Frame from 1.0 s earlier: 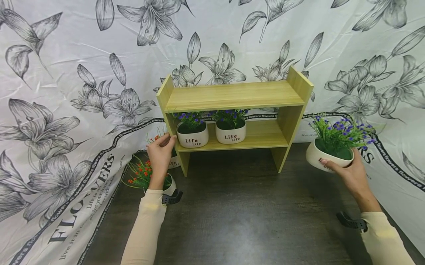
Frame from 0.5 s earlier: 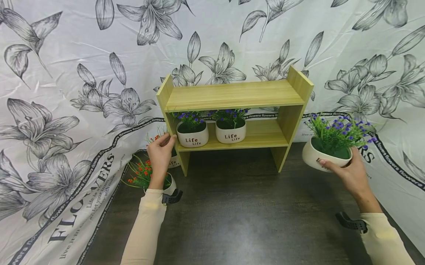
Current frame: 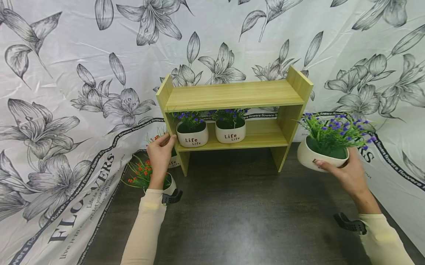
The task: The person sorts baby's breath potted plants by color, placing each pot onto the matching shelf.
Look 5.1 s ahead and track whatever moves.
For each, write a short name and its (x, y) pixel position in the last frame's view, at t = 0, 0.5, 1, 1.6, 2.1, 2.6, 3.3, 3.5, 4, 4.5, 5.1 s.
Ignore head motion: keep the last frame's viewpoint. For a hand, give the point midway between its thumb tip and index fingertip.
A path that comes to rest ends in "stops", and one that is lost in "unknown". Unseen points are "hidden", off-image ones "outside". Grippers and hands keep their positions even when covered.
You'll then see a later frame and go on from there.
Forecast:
white pot with purple flowers: (326, 146) (319, 144) (310, 142) (298, 138) (286, 136) (277, 131) (267, 129) (267, 128) (267, 127) stops
right hand: (325, 151) (318, 152) (309, 150) (299, 144) (288, 142) (279, 134) (270, 132) (272, 130) (271, 127) (272, 123) (274, 123)

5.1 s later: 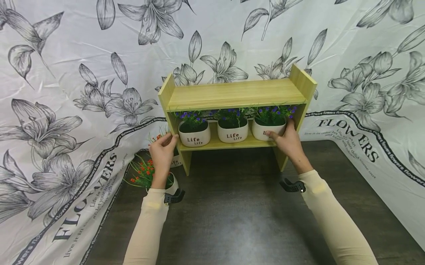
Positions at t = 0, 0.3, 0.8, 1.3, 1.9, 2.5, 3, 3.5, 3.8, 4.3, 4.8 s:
left hand: (173, 132) (172, 133) (172, 132) (172, 133) (172, 132) (173, 133) (165, 136) (137, 144) (119, 152) (118, 169) (142, 185)
right hand: (276, 123) (276, 123) (278, 124) (289, 128) (296, 130) (291, 134) stops

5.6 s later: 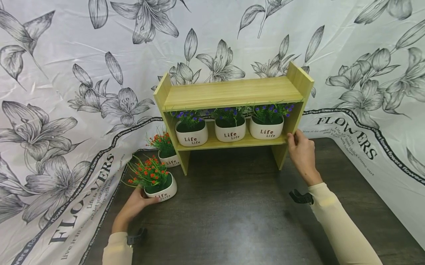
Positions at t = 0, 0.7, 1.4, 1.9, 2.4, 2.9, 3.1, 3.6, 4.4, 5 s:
white pot with orange flowers: (157, 181) (158, 180) (160, 169) (163, 159) (171, 146) (185, 131) (192, 124) (206, 106) (241, 79) (263, 65)
left hand: (154, 188) (154, 189) (153, 178) (158, 169) (168, 155) (180, 140) (186, 134) (202, 116) (232, 88) (253, 74)

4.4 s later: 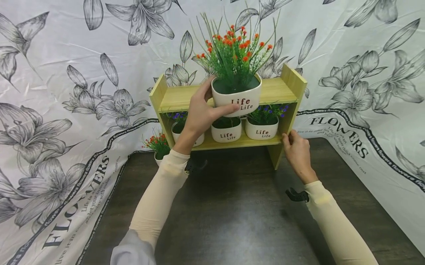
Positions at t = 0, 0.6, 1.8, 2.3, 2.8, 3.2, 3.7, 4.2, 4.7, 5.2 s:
white pot with orange flowers: (236, 79) (258, 66) (270, 65) stops
left hand: (228, 89) (248, 75) (259, 71) (258, 72) (257, 70) (252, 67) (241, 66) (201, 85) (162, 115) (143, 139)

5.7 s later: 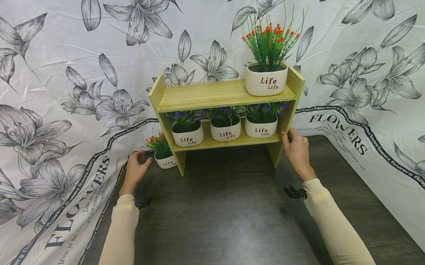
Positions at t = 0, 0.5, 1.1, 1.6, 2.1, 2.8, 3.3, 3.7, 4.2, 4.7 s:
white pot with orange flowers: (163, 152) (163, 152) (162, 153) (160, 154) (157, 150) (134, 129) (119, 111) (113, 100) (120, 86) (158, 75)
left hand: (144, 154) (152, 151) (162, 155) (162, 156) (157, 153) (137, 133) (124, 118) (120, 109) (128, 96) (161, 84)

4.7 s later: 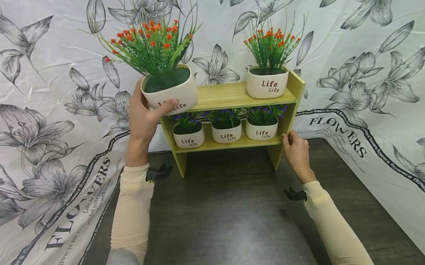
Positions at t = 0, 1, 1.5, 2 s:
white pot with orange flowers: (165, 77) (197, 70) (197, 74) (197, 75)
left hand: (164, 86) (189, 75) (188, 79) (186, 81)

